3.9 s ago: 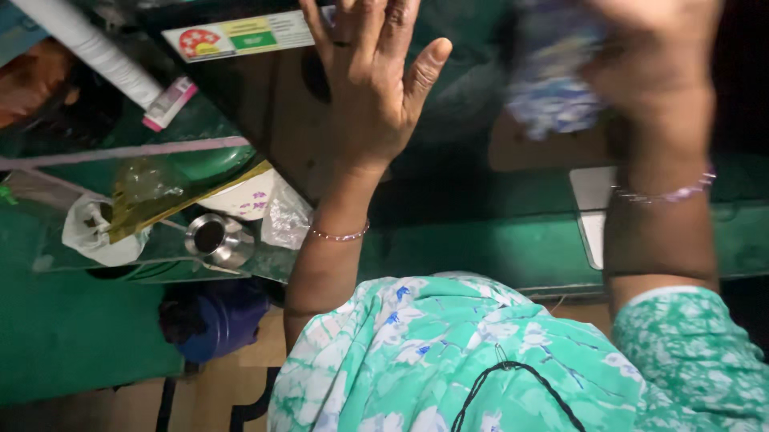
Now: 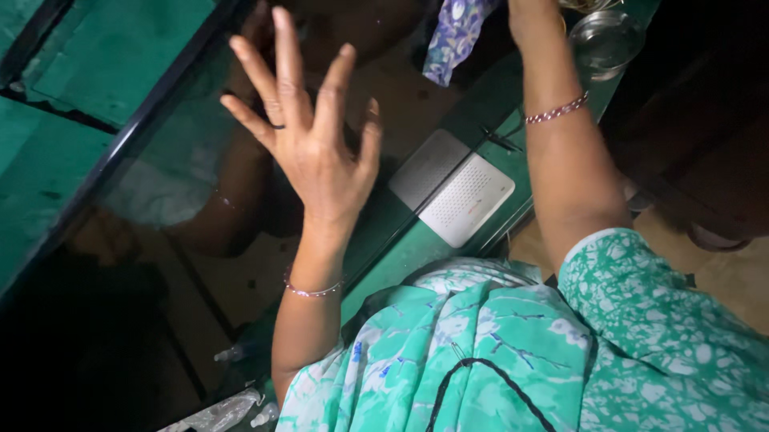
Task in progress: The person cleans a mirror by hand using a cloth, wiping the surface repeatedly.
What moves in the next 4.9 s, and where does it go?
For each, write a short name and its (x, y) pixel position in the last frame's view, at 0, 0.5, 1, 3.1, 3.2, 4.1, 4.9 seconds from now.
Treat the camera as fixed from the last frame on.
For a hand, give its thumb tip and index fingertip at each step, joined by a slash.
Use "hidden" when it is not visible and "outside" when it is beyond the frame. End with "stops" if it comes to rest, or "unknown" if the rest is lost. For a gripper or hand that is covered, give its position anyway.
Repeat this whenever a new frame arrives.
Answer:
purple and blue floral cloth: (459, 31) (469, 66) (476, 94) (484, 62) (479, 47) (507, 45) (386, 114)
left hand: (371, 104)/(354, 57) (426, 160)/(424, 130) (422, 175)/(426, 144) (411, 180)/(408, 151) (409, 180)/(408, 151) (408, 183)/(406, 153) (370, 199)/(336, 185)

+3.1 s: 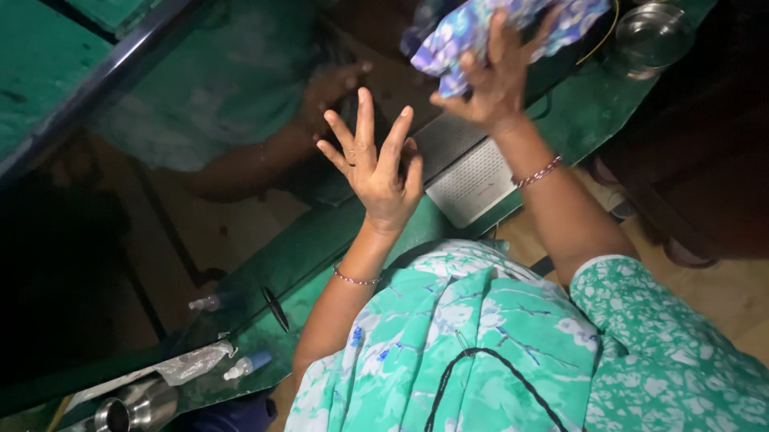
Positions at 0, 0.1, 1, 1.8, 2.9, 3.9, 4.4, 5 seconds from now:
purple and blue floral cloth: (505, 30) (502, 15) (528, 23) (394, 67) (400, 20) (218, 150) (166, 131) (155, 221)
left hand: (409, 146)/(412, 112) (406, 146)/(411, 112) (405, 149)/(408, 114) (362, 160)/(329, 137) (309, 177)/(246, 175) (238, 220)/(165, 241) (201, 243)/(119, 264) (165, 293)/(88, 312)
right hand: (438, 102)/(464, 59) (458, 61)/(509, 2) outside (361, 140)/(367, 93) (345, 90)/(375, 34) (223, 214)/(182, 219) (150, 196)/(84, 192) (170, 271)/(126, 284)

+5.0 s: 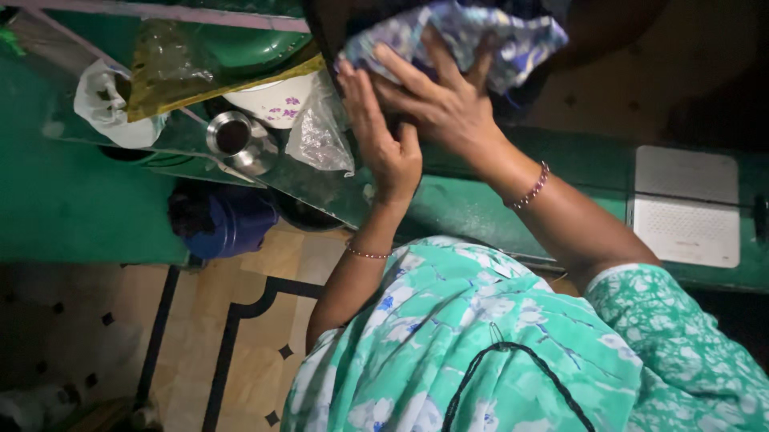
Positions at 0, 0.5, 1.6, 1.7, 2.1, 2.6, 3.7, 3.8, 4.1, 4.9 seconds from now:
purple and blue floral cloth: (457, 46) (571, 120) (702, 138) (683, 131) (702, 150) (672, 179) (632, 200) (623, 197) (633, 202) (509, 177)
left hand: (401, 116)/(359, 73) (486, 146)/(482, 98) (541, 175)/(563, 131) (544, 177)/(564, 131) (569, 180)/(601, 137) (604, 201)/(654, 162) (601, 235)/(652, 205) (595, 234)/(640, 205) (573, 222)/(610, 192) (528, 190)/(545, 174)
right hand: (404, 99)/(376, 76) (507, 151)/(524, 131) (652, 139)/(752, 147) (607, 143)/(690, 129) (628, 153)/(718, 153) (666, 176)/(699, 190) (647, 202)/(649, 208) (623, 201)/(625, 206) (660, 202)/(661, 210) (531, 179)/(517, 172)

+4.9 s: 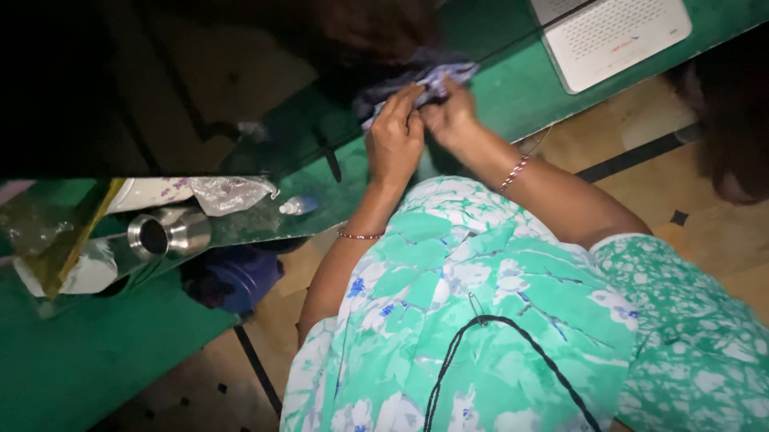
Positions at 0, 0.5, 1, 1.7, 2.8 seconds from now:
purple and blue floral cloth: (423, 89) (429, 67) (380, 86) (365, 39) (286, 55)
left hand: (413, 111)/(419, 84) (382, 127)/(379, 96) (344, 150)/(316, 134) (330, 143)/(314, 126) (254, 73)/(178, 41)
right hand: (446, 77)/(428, 79) (415, 97)/(467, 44) (383, 145)/(348, 136) (360, 114)/(311, 110) (295, 121)/(252, 109)

